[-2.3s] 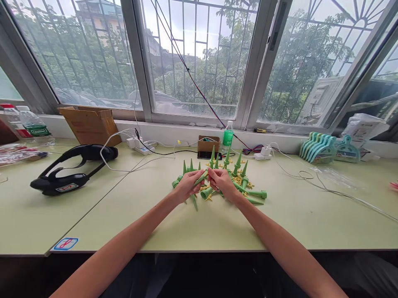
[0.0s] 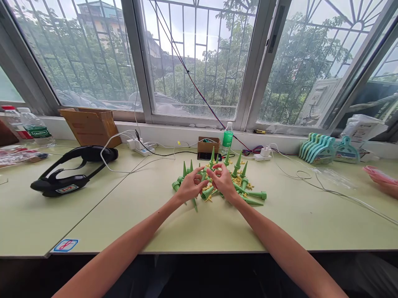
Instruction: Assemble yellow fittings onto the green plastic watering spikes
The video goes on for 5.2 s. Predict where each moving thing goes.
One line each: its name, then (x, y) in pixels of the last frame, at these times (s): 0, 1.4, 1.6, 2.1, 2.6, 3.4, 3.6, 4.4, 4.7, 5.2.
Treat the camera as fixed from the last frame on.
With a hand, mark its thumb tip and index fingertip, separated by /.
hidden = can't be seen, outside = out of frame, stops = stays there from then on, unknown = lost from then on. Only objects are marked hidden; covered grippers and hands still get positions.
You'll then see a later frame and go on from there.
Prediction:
left hand: (211, 181)/(207, 168) (210, 179)/(210, 172) (211, 182)/(210, 173) (211, 181)/(209, 172) (211, 181)/(209, 173) (212, 183)/(209, 173) (212, 185)/(209, 173) (204, 172)/(207, 166) (210, 179)/(209, 170) (204, 172)/(202, 175)
right hand: (208, 171)/(213, 170) (207, 172)/(209, 176) (206, 173)/(209, 176) (206, 173)/(209, 177) (205, 174)/(209, 176) (206, 174)/(210, 177) (206, 173)/(210, 177) (215, 166)/(216, 177) (216, 165)/(217, 178) (214, 166)/(213, 175)

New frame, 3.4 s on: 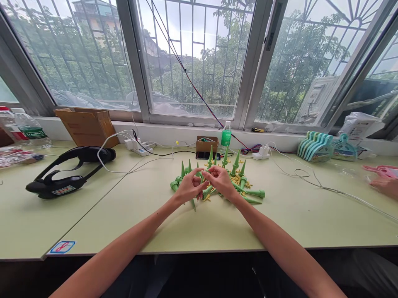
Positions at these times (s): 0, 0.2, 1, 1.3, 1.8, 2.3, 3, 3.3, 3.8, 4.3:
left hand: (210, 183)/(207, 172) (211, 184)/(207, 173) (202, 171)/(206, 165) (209, 178)/(207, 170) (203, 172)/(201, 175) (204, 177)/(201, 180) (201, 181)/(198, 184) (202, 180)/(197, 183) (201, 177)/(198, 177) (201, 175)/(197, 174)
right hand: (204, 173)/(208, 176) (204, 172)/(208, 176) (213, 165)/(214, 176) (214, 164)/(215, 177) (213, 165)/(211, 174) (211, 168)/(212, 175) (211, 180)/(207, 178) (211, 182)/(207, 179) stops

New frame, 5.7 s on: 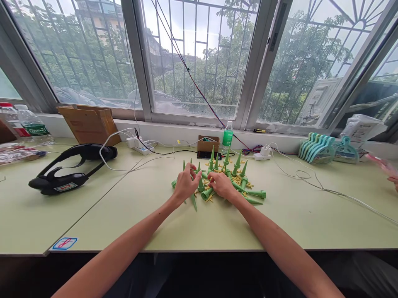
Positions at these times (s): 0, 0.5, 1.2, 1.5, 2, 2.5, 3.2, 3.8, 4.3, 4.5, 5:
green plastic watering spike: (200, 183) (200, 183) (200, 183) (200, 183) (200, 183) (200, 183) (200, 183) (201, 181) (197, 174) stops
left hand: (201, 172)/(197, 171) (201, 171)/(197, 171) (204, 177)/(206, 174) (205, 176)/(206, 175) (205, 176)/(206, 178) (205, 174)/(205, 178) (203, 173)/(199, 171) (205, 180)/(200, 184) (201, 170)/(196, 175) stops
right hand: (211, 184)/(208, 181) (210, 184)/(209, 182) (210, 173)/(211, 174) (208, 173)/(209, 175) (209, 172)/(208, 174) (208, 171)/(207, 176) (212, 167)/(212, 172) (212, 168)/(211, 172) (211, 168)/(210, 174) (210, 169)/(210, 175) (208, 171)/(208, 178)

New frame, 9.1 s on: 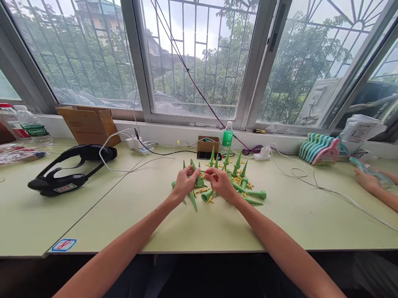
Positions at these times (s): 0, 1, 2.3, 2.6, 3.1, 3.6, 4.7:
right hand: (206, 174)/(205, 176) (205, 174)/(208, 181) (204, 174)/(210, 184) (204, 175)/(208, 183) (204, 176)/(209, 183) stops

